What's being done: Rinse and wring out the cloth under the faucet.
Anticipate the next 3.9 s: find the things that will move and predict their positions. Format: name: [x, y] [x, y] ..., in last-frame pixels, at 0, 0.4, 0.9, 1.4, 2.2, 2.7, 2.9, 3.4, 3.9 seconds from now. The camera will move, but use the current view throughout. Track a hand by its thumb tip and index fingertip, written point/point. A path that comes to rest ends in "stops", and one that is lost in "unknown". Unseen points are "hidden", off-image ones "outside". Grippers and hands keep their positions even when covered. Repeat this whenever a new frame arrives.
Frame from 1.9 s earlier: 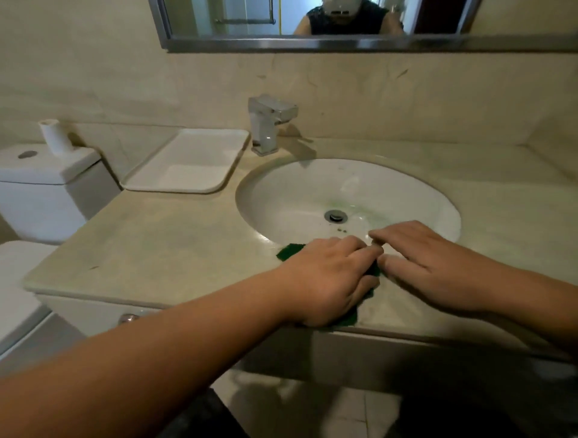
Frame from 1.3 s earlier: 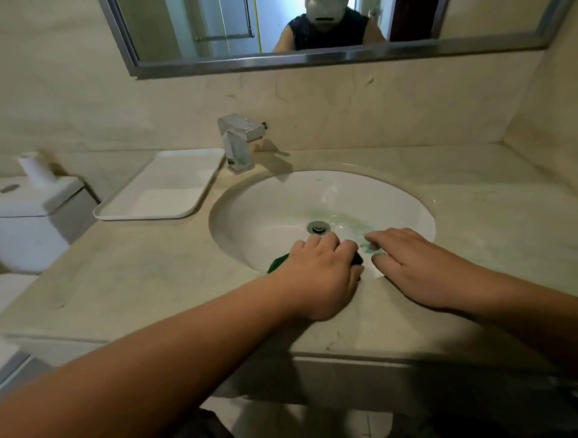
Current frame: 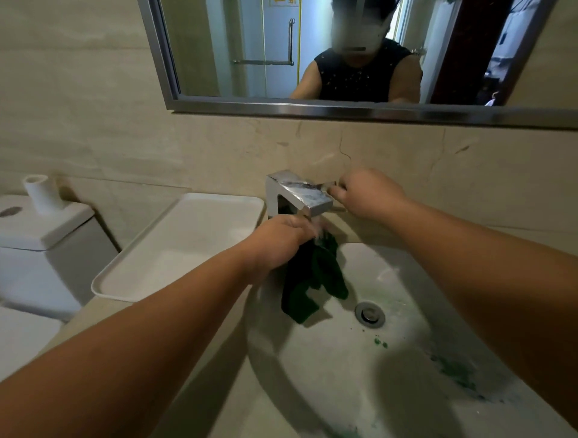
dark green cloth: [312, 274] [315, 286] [307, 293] [324, 276] [320, 284] [310, 295] [313, 293] [331, 278] [342, 285]
left hand: [312, 233]/[322, 243] [322, 222]/[327, 233] [346, 239]/[340, 240] [324, 239]/[326, 244] [324, 235]/[335, 244] [325, 243]/[322, 246] [328, 252]/[327, 246] [299, 219]/[302, 218] [335, 247]/[335, 224]
right hand: [331, 187]/[349, 203] [333, 223]/[331, 242] [341, 225]/[338, 238] [396, 192]/[389, 200] [330, 264]/[336, 219] [321, 260]/[323, 238] [326, 255]/[319, 255] [385, 237]/[372, 239] [355, 245]/[333, 212]

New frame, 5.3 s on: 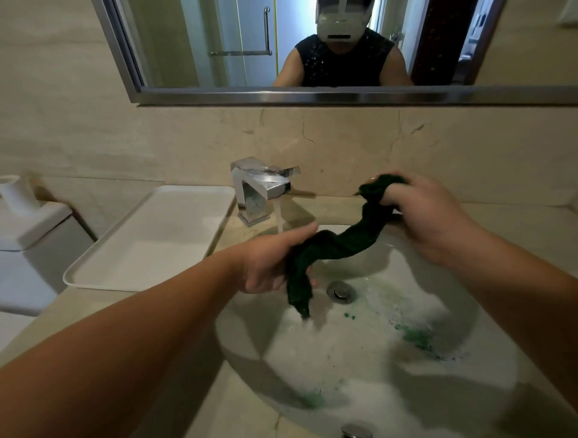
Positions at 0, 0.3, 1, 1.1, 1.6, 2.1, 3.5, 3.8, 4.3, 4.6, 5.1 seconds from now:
dark green cloth: [339, 244] [314, 255] [321, 305] [321, 306] [297, 252] [283, 252] [291, 259] [295, 262] [294, 277] [289, 263] [302, 228]
left hand: [320, 230]/[325, 255] [332, 225]/[352, 242] [340, 294]/[330, 304] [344, 295]/[333, 302] [294, 266]/[291, 257] [280, 247]/[281, 234] [265, 256]/[271, 244] [263, 228]/[265, 224] [268, 220]/[273, 209] [286, 237]/[282, 221] [281, 270]/[284, 253]
right hand: [378, 204]/[363, 187] [354, 248]/[333, 199] [366, 285]/[377, 294] [367, 296]/[378, 302] [313, 263]/[317, 256] [290, 238]/[284, 227] [321, 177]/[317, 182] [327, 182]/[323, 185] [274, 234]/[283, 219] [296, 212]/[292, 200] [349, 171]/[354, 155]

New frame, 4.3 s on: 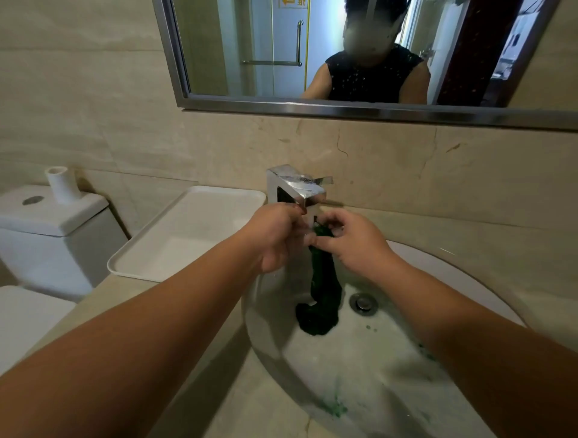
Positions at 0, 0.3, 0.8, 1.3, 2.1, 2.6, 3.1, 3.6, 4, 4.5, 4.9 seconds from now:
dark green cloth: [323, 284] [319, 270] [333, 236] [319, 268] [320, 253] [340, 311] [350, 339] [328, 286] [305, 273] [307, 275] [307, 265]
left hand: [301, 227]/[307, 217] [319, 244]/[314, 229] [309, 277]/[312, 259] [320, 220]/[335, 243] [327, 262]/[317, 267] [327, 341]/[322, 329] [344, 367]/[337, 358] [315, 287]/[312, 280] [310, 253]/[306, 246] [315, 243]/[313, 244] [295, 205]/[304, 210]
right hand: [306, 240]/[316, 227] [329, 221]/[327, 209] [384, 185]/[391, 170] [335, 246]/[323, 232] [333, 222]/[328, 218] [348, 320]/[319, 259] [359, 383]/[372, 376] [325, 312]/[338, 306] [313, 261]/[307, 251] [316, 225]/[315, 231] [325, 210]/[327, 219]

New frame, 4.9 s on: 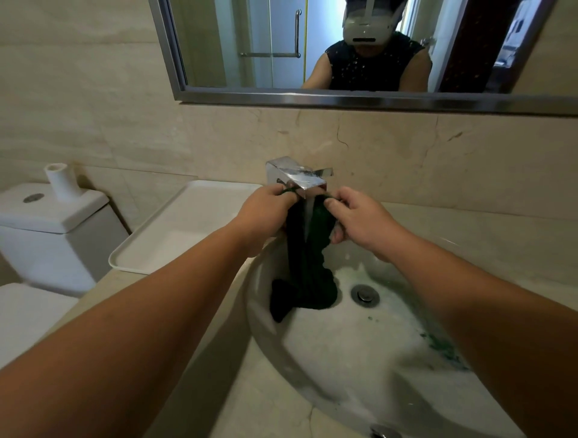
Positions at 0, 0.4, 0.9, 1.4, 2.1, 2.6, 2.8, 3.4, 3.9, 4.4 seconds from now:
dark green cloth: [308, 257] [294, 256] [303, 260] [318, 272] [310, 269] [303, 261] [312, 263] [310, 261] [349, 271] [457, 221]
left hand: [295, 197]/[304, 202] [296, 198]/[303, 199] [300, 211]/[311, 212] [306, 233]/[311, 233] [313, 226]/[310, 227] [296, 223]/[300, 219] [311, 224]/[312, 223] [305, 215]/[313, 208] [362, 214]/[371, 208] [469, 284]/[463, 261]
right hand: [326, 201]/[327, 211] [314, 230]/[321, 230] [329, 277]/[333, 275] [332, 244]/[331, 239] [320, 236]/[322, 231] [328, 225]/[333, 226] [331, 215]/[331, 202] [332, 203]/[328, 172] [378, 236]/[360, 231] [518, 129]/[486, 128]

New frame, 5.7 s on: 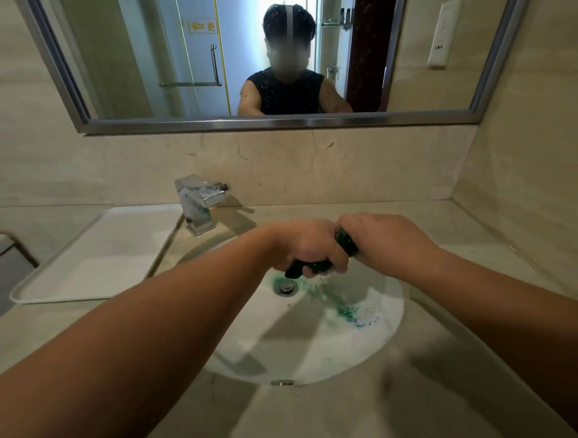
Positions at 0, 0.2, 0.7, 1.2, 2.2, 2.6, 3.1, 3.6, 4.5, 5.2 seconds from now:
dark green cloth: [327, 255] [348, 246] [320, 229] [309, 250] [314, 232] [278, 227] [301, 233] [307, 244] [305, 249] [301, 257]
left hand: [341, 269]/[344, 262] [334, 253]/[334, 256] [310, 237]/[315, 233] [330, 260]/[322, 252] [301, 228]/[306, 220] [292, 234]/[291, 237] [297, 253]/[290, 252] [297, 234]/[301, 230] [299, 236]/[302, 228] [283, 253]/[284, 251]
right hand: [349, 240]/[343, 229] [358, 252]/[362, 253] [334, 231]/[335, 219] [332, 237]/[322, 214] [309, 238]/[313, 232] [316, 239]/[293, 193] [315, 228]/[314, 231] [312, 254]/[321, 253] [296, 270]/[306, 269] [310, 254]/[319, 264]

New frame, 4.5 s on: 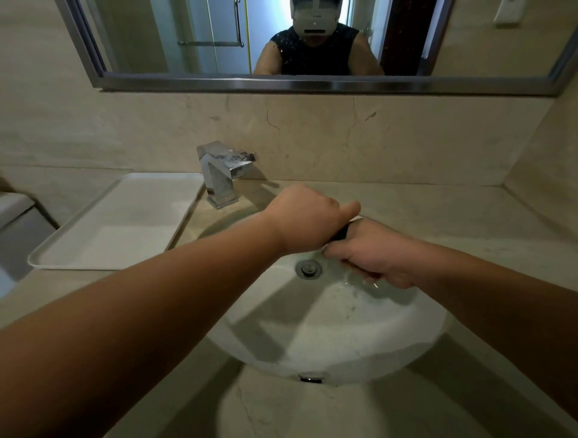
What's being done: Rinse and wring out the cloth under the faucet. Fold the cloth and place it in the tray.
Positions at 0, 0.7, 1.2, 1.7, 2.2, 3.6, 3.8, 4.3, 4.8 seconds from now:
dark green cloth: [340, 233] [336, 242] [290, 241] [235, 248] [235, 251] [199, 309] [184, 314] [186, 310] [122, 317]
left hand: [334, 218]/[338, 209] [316, 235]/[317, 234] [285, 270]/[279, 257] [233, 248]/[245, 241] [224, 219]/[220, 221] [165, 252]/[177, 251] [167, 291]/[177, 268] [139, 264]/[129, 261] [8, 263]/[9, 274]
right hand: [330, 255]/[342, 256] [346, 239]/[356, 252] [287, 253]/[288, 237] [255, 228]/[246, 216] [256, 217]/[240, 201] [214, 262]/[205, 246] [213, 272]/[219, 272] [224, 312]/[218, 299] [220, 284]/[213, 281]

